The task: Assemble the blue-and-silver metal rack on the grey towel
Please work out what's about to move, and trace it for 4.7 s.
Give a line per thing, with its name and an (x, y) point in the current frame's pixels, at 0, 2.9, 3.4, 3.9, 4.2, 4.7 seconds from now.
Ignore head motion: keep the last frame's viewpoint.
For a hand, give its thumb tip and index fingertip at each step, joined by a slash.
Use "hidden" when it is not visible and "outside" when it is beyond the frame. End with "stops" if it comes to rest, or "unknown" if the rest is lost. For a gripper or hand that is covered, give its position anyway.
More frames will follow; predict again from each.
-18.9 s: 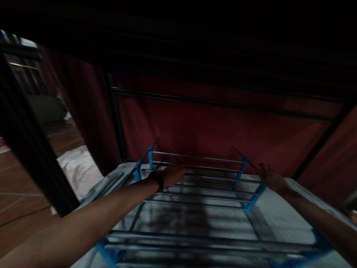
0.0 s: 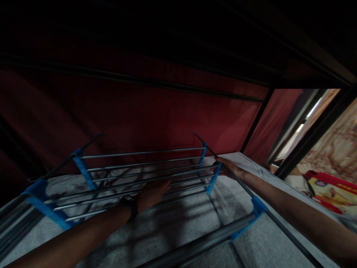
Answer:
blue-and-silver metal rack: (153, 192) (150, 210) stops
left hand: (168, 188)/(172, 184) (52, 180)/(54, 191) (49, 182)/(52, 194) (49, 181)/(50, 194) (48, 181)/(53, 194) (47, 181)/(63, 188)
right hand: (214, 159)/(214, 163) (162, 179)/(160, 179) (159, 179)/(160, 179) (161, 178)/(160, 178) (160, 177)/(160, 179) (159, 179)/(157, 178)

